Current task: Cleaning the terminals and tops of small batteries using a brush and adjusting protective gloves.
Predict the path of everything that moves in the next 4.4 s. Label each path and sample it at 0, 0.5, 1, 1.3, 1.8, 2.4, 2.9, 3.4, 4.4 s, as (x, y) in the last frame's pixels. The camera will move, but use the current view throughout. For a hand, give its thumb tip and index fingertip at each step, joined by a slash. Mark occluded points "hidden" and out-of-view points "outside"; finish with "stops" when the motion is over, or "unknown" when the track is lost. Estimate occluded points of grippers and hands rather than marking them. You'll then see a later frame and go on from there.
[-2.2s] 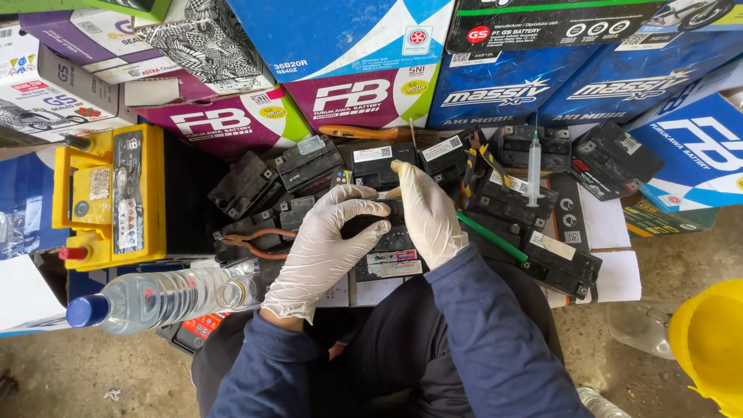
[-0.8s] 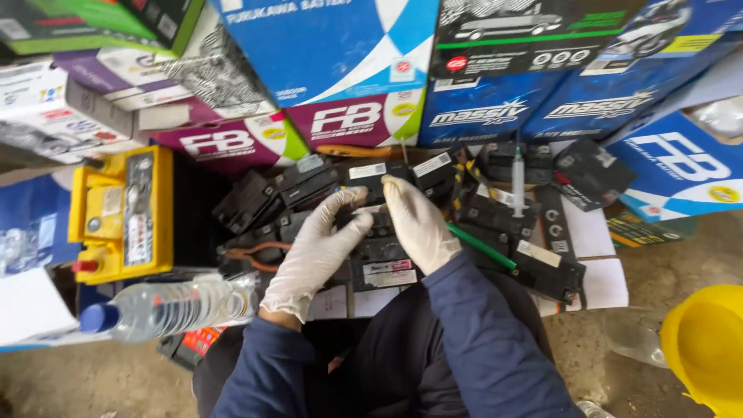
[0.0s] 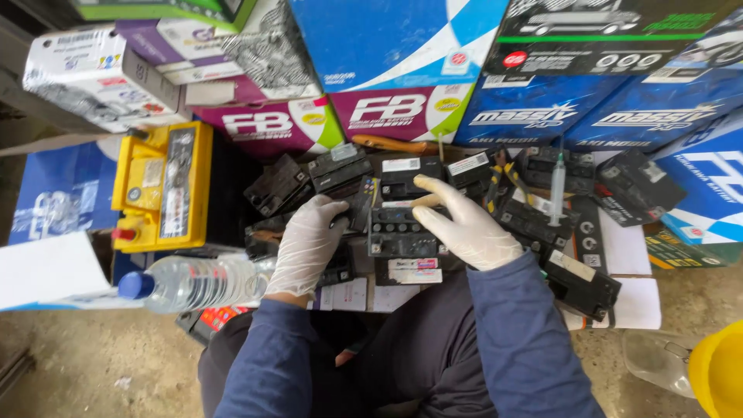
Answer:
small black battery: (404, 231) (405, 231) (411, 230) (411, 230) (411, 230) (434, 234) (434, 234) (433, 236) (424, 235)
left hand: (345, 222)/(348, 206) (344, 219)/(347, 208) (340, 219)/(344, 210) (340, 219)/(344, 210) (409, 231)/(418, 221) (429, 229)/(439, 216) (424, 234)/(443, 203) (435, 233)/(447, 207) (427, 229)/(429, 215)
right hand: (421, 218)/(415, 180) (424, 206)/(421, 184) (432, 190)/(425, 180) (448, 179)/(439, 168) (447, 181)/(440, 171) (446, 222)/(427, 191) (435, 227)/(426, 191) (432, 224)/(425, 191) (428, 225)/(426, 193)

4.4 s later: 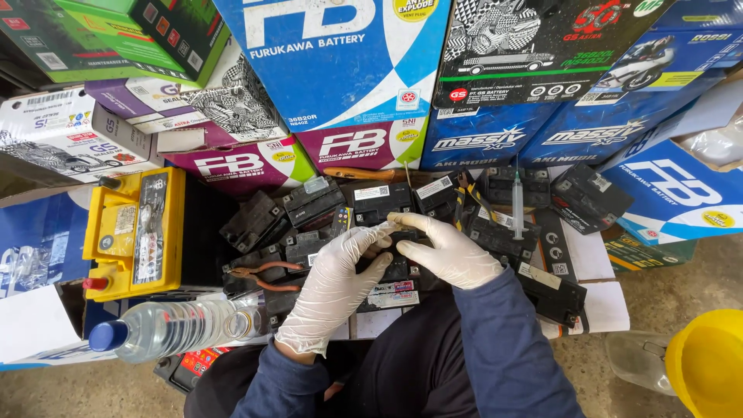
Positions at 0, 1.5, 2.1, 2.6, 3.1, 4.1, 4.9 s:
left hand: (392, 252)/(391, 239) (384, 255)/(391, 216) (386, 257)/(395, 220) (383, 255)/(391, 215) (383, 257)/(390, 214) (408, 262)/(403, 199) (392, 267)/(385, 219)
right hand: (396, 248)/(393, 218) (399, 245)/(389, 215) (406, 245)/(397, 213) (406, 246)/(397, 214) (398, 248)/(390, 216) (417, 238)/(399, 205) (409, 253)/(396, 210)

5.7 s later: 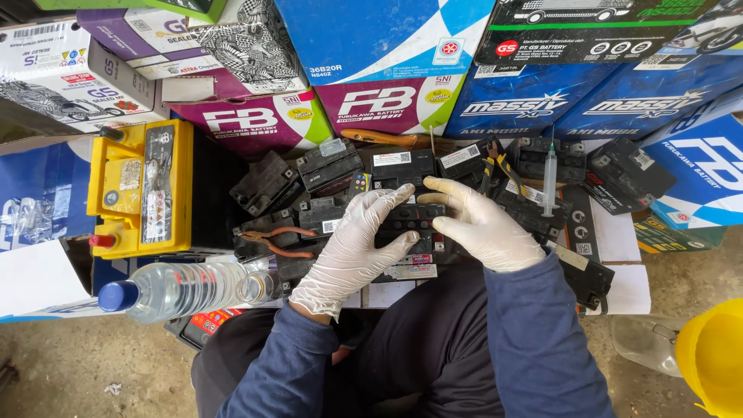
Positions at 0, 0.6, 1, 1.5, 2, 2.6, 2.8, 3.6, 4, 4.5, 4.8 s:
small black battery: (411, 226) (412, 225) (408, 227) (404, 230) (402, 253) (401, 256) (402, 255) (407, 249) (410, 243) (418, 220) (411, 220)
black battery cover strip with warning label: (359, 185) (359, 185) (359, 185) (359, 185) (360, 184) (365, 192) (369, 193) (357, 181) (347, 164) (365, 124) (374, 125)
left hand: (415, 238)/(413, 188) (414, 234)/(411, 186) (413, 236)/(411, 189) (299, 185)/(296, 148) (364, 221)/(370, 200) (365, 226)/(368, 196) (357, 218)/(364, 183) (370, 205)/(357, 183) (369, 186)/(350, 170) (381, 150)/(362, 132) (381, 154)/(368, 127)
right hand: (435, 227)/(424, 183) (432, 221)/(424, 180) (432, 225)/(424, 180) (436, 219)/(429, 174) (418, 232)/(403, 203) (405, 216)/(398, 201) (404, 210)/(399, 193) (411, 203)/(410, 187) (421, 202)/(424, 184) (438, 182)/(445, 161) (435, 180)/(443, 158)

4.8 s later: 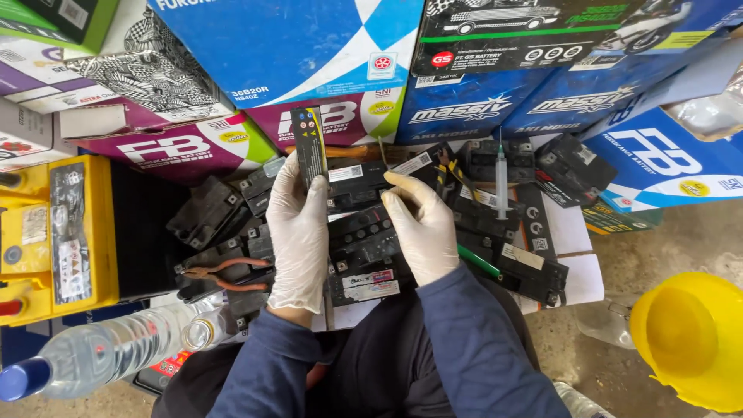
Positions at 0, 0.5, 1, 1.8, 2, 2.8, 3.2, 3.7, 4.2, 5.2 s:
black battery cover strip with warning label: (310, 147) (352, 222) (356, 230) (353, 229) (360, 227) (357, 228) (356, 229) (353, 229) (359, 227) (360, 229)
left hand: (322, 177)/(304, 150) (337, 240)/(336, 212) (333, 239)/(338, 216) (334, 235)/(337, 210) (336, 231)/(342, 206) (341, 228)/(342, 206) (317, 228)/(331, 202) (347, 227)/(345, 204) (337, 225)/(344, 204) (260, 238)/(235, 185)
right hand: (384, 196)/(390, 173) (409, 189)/(401, 172) (390, 202)/(394, 183) (391, 205)/(391, 177) (402, 200)/(396, 173) (391, 200)/(382, 183) (399, 192)/(385, 182) (380, 204)/(378, 186) (373, 231)/(391, 193) (505, 222)/(516, 203)

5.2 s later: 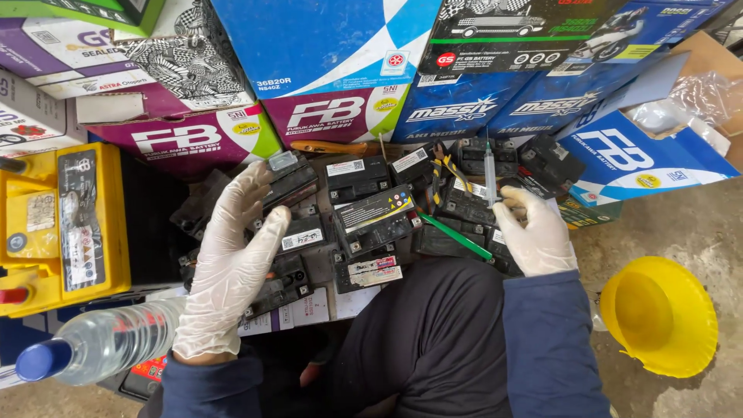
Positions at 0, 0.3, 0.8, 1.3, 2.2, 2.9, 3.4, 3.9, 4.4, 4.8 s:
green toothbrush: (455, 236) (455, 236) (420, 222) (428, 227) (384, 250) (385, 239) (383, 229) (357, 242) (399, 232) (390, 234)
left hand: (288, 213)/(262, 166) (273, 203)/(250, 160) (261, 197)/(244, 162) (325, 229)/(311, 180) (373, 258)/(361, 195) (374, 261)/(360, 192) (372, 260)/(346, 180) (373, 254)/(342, 175) (372, 262)/(341, 174) (375, 260)/(359, 186)
right hand: (495, 209)/(503, 192) (472, 215)/(477, 202) (444, 228)/(443, 215) (442, 229)/(442, 220) (422, 269)/(415, 244) (414, 258)/(405, 244) (418, 250)/(407, 227) (387, 265)/(378, 240) (422, 255)/(415, 232) (418, 260)/(409, 238)

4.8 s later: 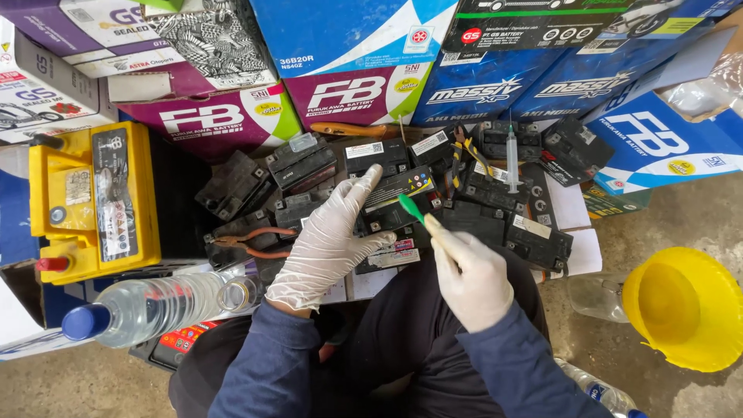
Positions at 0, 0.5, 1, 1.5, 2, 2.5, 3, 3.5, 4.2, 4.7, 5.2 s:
small black battery: (398, 201) (399, 202) (398, 203) (395, 202) (398, 203) (399, 202) (391, 208) (392, 223) (583, 189) (549, 197) (546, 196)
black battery cover strip with warning label: (397, 189) (398, 190) (398, 191) (396, 191) (397, 191) (397, 190) (387, 194) (389, 212) (610, 186) (562, 192) (555, 192)
green toothbrush: (413, 210) (409, 217) (423, 205) (398, 188) (435, 181) (425, 169) (453, 193) stops
left hand: (394, 241)/(380, 167) (392, 241)/(383, 175) (394, 242)/(382, 170) (394, 241)/(361, 150) (394, 246)/(353, 150) (398, 244)/(360, 149) (398, 251)/(349, 144) (328, 186)/(306, 128) (379, 208)/(371, 152) (387, 207)/(382, 159) (373, 193)/(380, 157)
right hand: (437, 241)/(429, 219) (432, 250)/(424, 226) (440, 235)/(433, 220) (420, 223)/(408, 203) (455, 215)/(450, 196) (443, 194)/(443, 164) (398, 239)/(393, 158) (403, 254)/(391, 197) (571, 217)/(608, 163) (540, 222)/(562, 182) (534, 221)/(553, 181)

